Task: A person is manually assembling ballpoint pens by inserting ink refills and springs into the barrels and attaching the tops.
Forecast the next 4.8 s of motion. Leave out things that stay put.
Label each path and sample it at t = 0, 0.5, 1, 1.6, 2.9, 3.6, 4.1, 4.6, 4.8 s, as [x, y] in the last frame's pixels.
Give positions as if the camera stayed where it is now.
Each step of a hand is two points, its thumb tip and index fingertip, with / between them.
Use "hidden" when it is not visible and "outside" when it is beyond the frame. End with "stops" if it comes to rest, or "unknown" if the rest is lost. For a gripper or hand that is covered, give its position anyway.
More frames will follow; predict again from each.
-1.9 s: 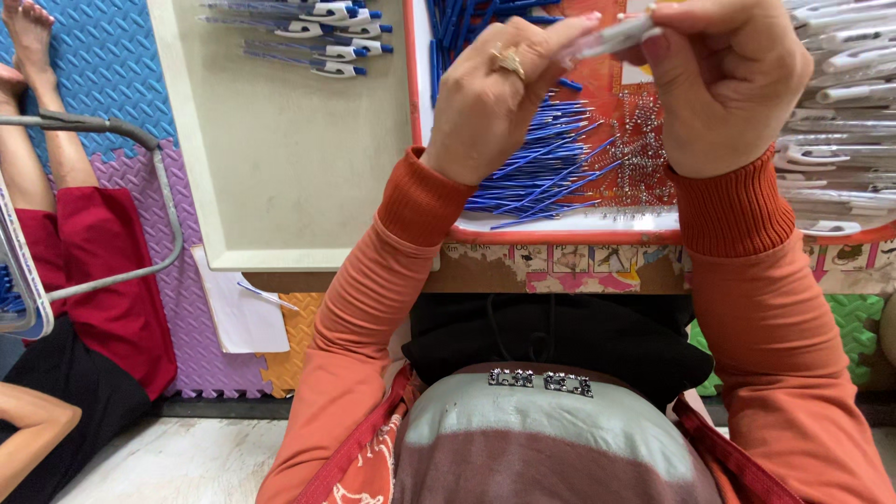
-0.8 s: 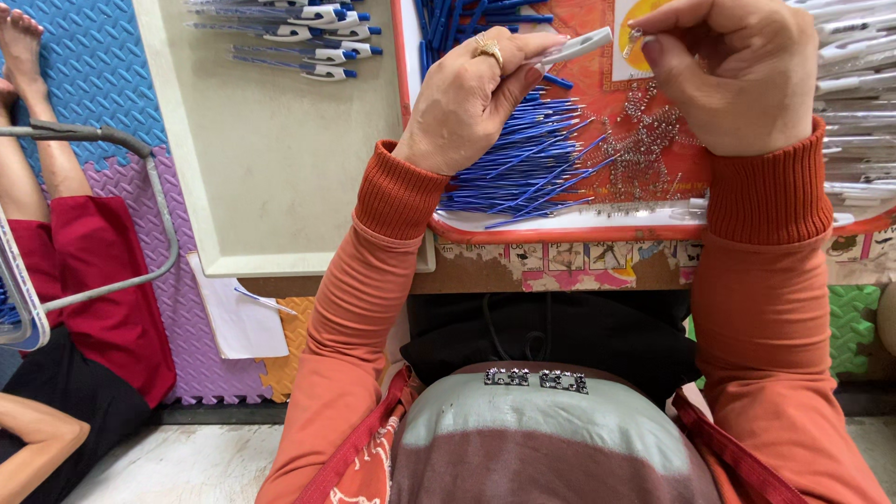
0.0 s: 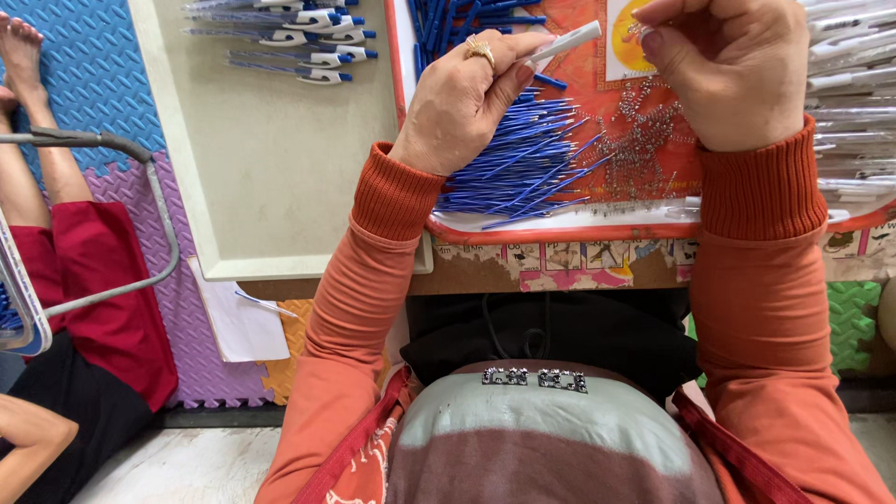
clear pen barrel with white clip: [549, 49] [541, 39] [543, 42] [545, 58] [544, 55] [550, 54] [554, 64] [544, 57] [467, 41]
small metal spring: [637, 28] [637, 29] [634, 35] [571, 88] [557, 82] [616, 31] [616, 37] hidden hidden
left hand: [527, 67]/[544, 36] [521, 61]/[542, 34] [523, 62]/[542, 34] [563, 99]/[564, 67] [541, 79]/[526, 87] [548, 76]/[551, 72] [547, 82]/[548, 78] [540, 69]/[549, 59] [498, 40]/[514, 20]
right hand: [649, 37]/[646, 24] [653, 12]/[647, 23] [648, 9]/[638, 28] [576, 90]/[589, 59] [562, 72]/[575, 70] [647, 31]/[649, 34] [631, 32]/[626, 28] [606, 31]/[603, 24] [555, 67]/[565, 57]

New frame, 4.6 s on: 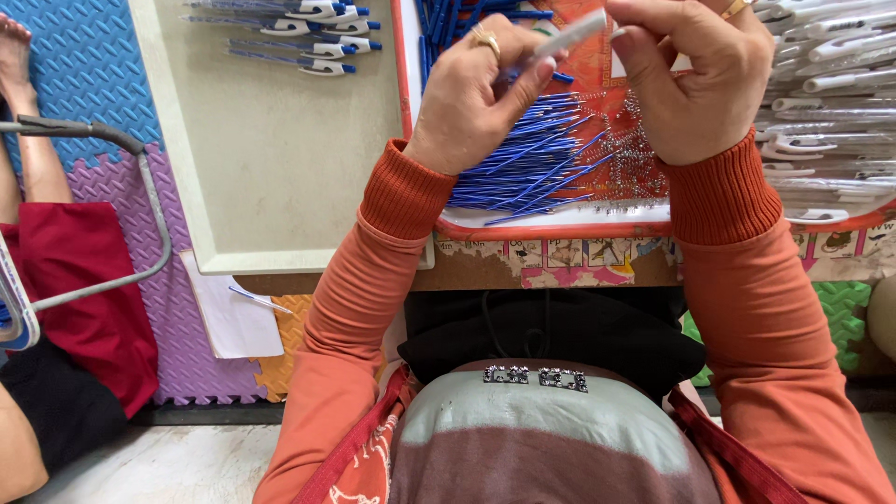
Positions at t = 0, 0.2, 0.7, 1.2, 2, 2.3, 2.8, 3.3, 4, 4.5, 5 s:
clear pen barrel with white clip: [552, 49] [474, 32] [463, 29] [482, 24] [551, 43] [552, 49] [492, 26] [557, 44] [562, 48] [559, 48] [555, 52]
thin blue ink refill: hidden hidden hidden [532, 86] [677, 3] [667, 9] hidden hidden hidden hidden hidden
blue pen plunger: [557, 76] [557, 76] [557, 76] [557, 76] [557, 76] [557, 76] [536, 72] outside [655, 9] [650, 6] [627, 24]
left hand: [548, 62]/[556, 52] [507, 30]/[523, 10] [496, 21]/[504, 8] [504, 27]/outside [549, 66]/[561, 52] [553, 70]/[562, 52] [515, 34]/[530, 3] [552, 67]/[558, 52] [553, 74]/[563, 55] [552, 75]/[563, 46] [546, 74]/[559, 47]
right hand: [614, 25]/[611, 17] [560, 62]/[570, 51] [522, 129]/[527, 112] [568, 100]/[559, 91] outside [634, 19]/[626, 4] [562, 53]/[577, 70] [648, 14]/outside [626, 26]/outside outside [632, 10]/[636, 15]

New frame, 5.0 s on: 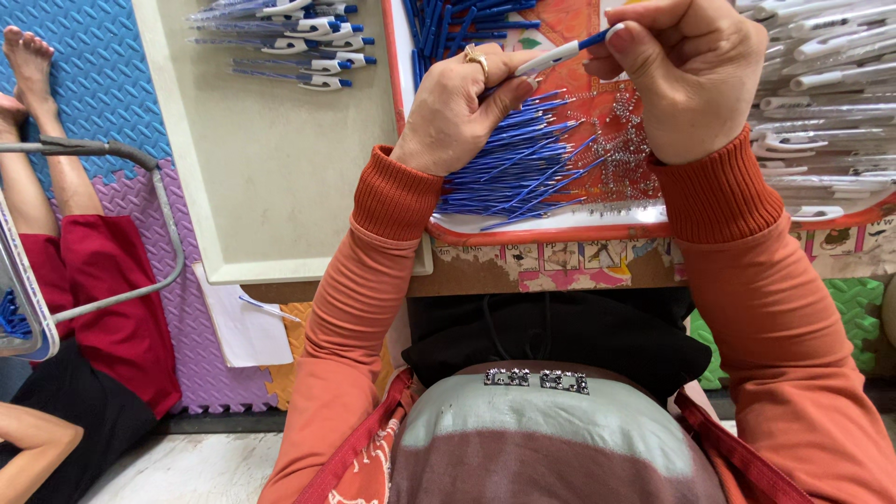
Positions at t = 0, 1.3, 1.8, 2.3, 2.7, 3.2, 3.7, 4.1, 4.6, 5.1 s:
clear pen barrel with white clip: [532, 66] outside outside outside stops
clear pen barrel with white clip: hidden hidden hidden hidden outside [556, 91] [533, 21] [539, 26] [547, 40] [549, 53]
small metal spring: hidden hidden hidden hidden hidden hidden hidden hidden [626, 44] [642, 28]
left hand: [532, 84]/[545, 58] [438, 18]/outside [256, 23]/outside outside outside [546, 85]/[568, 63] [510, 59]/[521, 24] [518, 60]/[528, 25] [526, 69]/[537, 40] [529, 74]/[538, 47]
right hand: [613, 20]/[616, 25] [705, 15]/outside outside/[769, 1] [746, 10]/outside outside [571, 118]/[558, 127] [680, 5]/outside [654, 27]/[680, 27] [641, 43]/[653, 50] [661, 22]/outside

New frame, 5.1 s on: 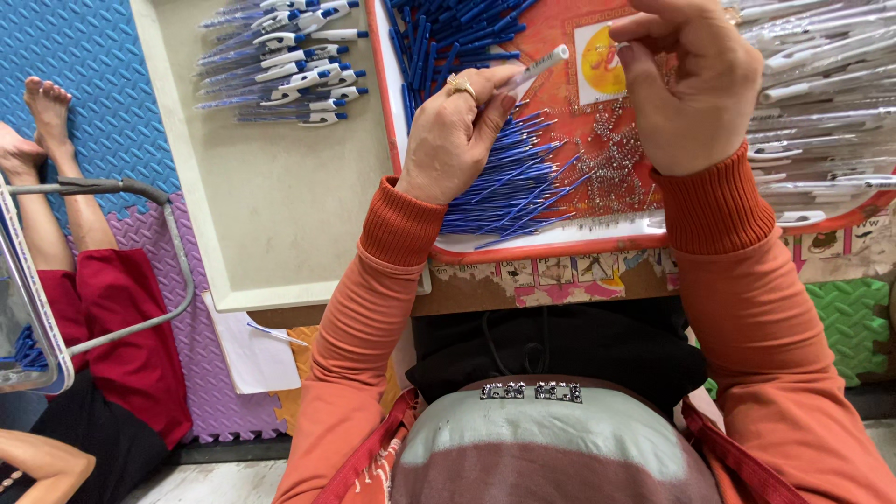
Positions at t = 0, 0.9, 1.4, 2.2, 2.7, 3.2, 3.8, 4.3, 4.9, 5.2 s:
clear pen barrel with white clip: [529, 74] [476, 46] [460, 51] [507, 86] [460, 40] [406, 44] [429, 45] [482, 68] [489, 68] [490, 66]
thin blue ink refill: hidden hidden [516, 144] [611, 50] hidden hidden hidden hidden hidden hidden
blue pen plunger: hidden hidden hidden hidden hidden hidden [532, 25] [554, 29] stops
left hand: [511, 95]/[519, 69] [472, 75]/[471, 40] [472, 69]/[465, 36] [511, 99]/[514, 68] [467, 64]/[457, 37] [425, 50]/[409, 19] [448, 56]/[434, 24] [490, 80]/[488, 50] stops
right hand: [632, 41]/[634, 3] [556, 99]/[556, 71] [536, 129]/[543, 138] [658, 24]/[701, 16] [575, 26]/[581, 25] unknown

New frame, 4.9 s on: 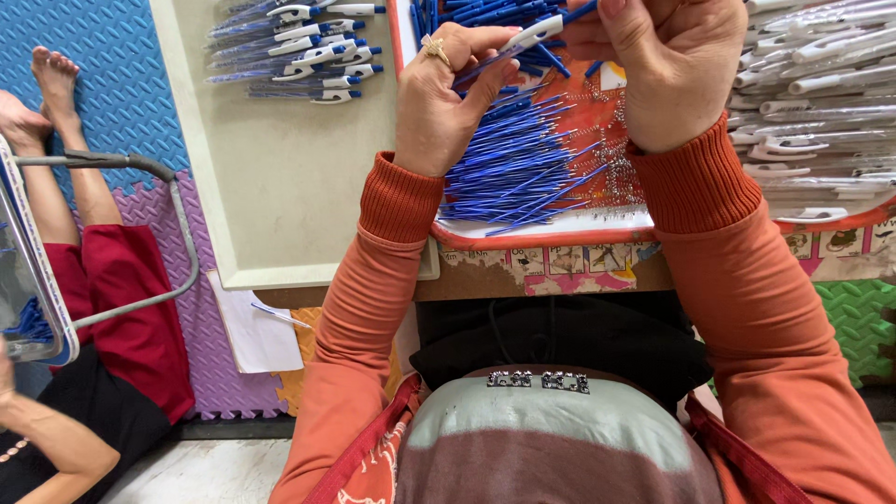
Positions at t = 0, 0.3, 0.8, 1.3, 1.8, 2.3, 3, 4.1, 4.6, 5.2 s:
clear pen barrel with white clip: [510, 50] [511, 48] [527, 47] [535, 44] [538, 45] [541, 50] [526, 54] [318, 11] hidden hidden
clear pen barrel with white clip: hidden hidden hidden hidden hidden hidden hidden [776, 13] [468, 48] [492, 50]
left hand: [511, 65]/[511, 34] [511, 65]/[509, 34] [521, 69]/[520, 28] [520, 73]/[522, 34] [523, 75]/[526, 37] [527, 76]/[527, 38] [508, 69]/[522, 49] [317, 6]/outside [473, 46]/outside [499, 67]/outside
right hand: outside outside/[586, 9] outside/[578, 23] outside/[582, 18] outside/[584, 23] outside/[590, 26] [579, 11]/[590, 23] outside [491, 109]/[505, 133] [614, 81]/[626, 67]

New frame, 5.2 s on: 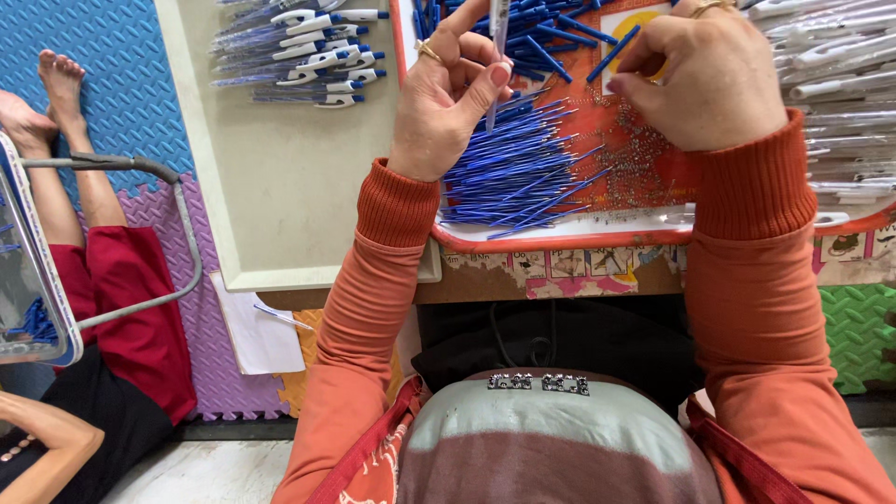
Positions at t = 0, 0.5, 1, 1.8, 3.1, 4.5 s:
clear pen barrel with white clip: [497, 53] [524, 39] [540, 59] [550, 71] [500, 24] [482, 20]
small metal spring: [608, 88] [597, 78] [608, 61] [602, 30] hidden hidden
left hand: [503, 70]/[484, 0] [521, 84]/[513, 11] [528, 94]/[535, 38] [535, 101]/[547, 52] [512, 71]/[486, 33] [485, 55]/[470, 14]
right hand: [618, 84]/[629, 70] [614, 80]/[623, 80] [624, 58]/[622, 63] [611, 17]/[612, 20] [554, 53]/outside [521, 125]/[526, 134]

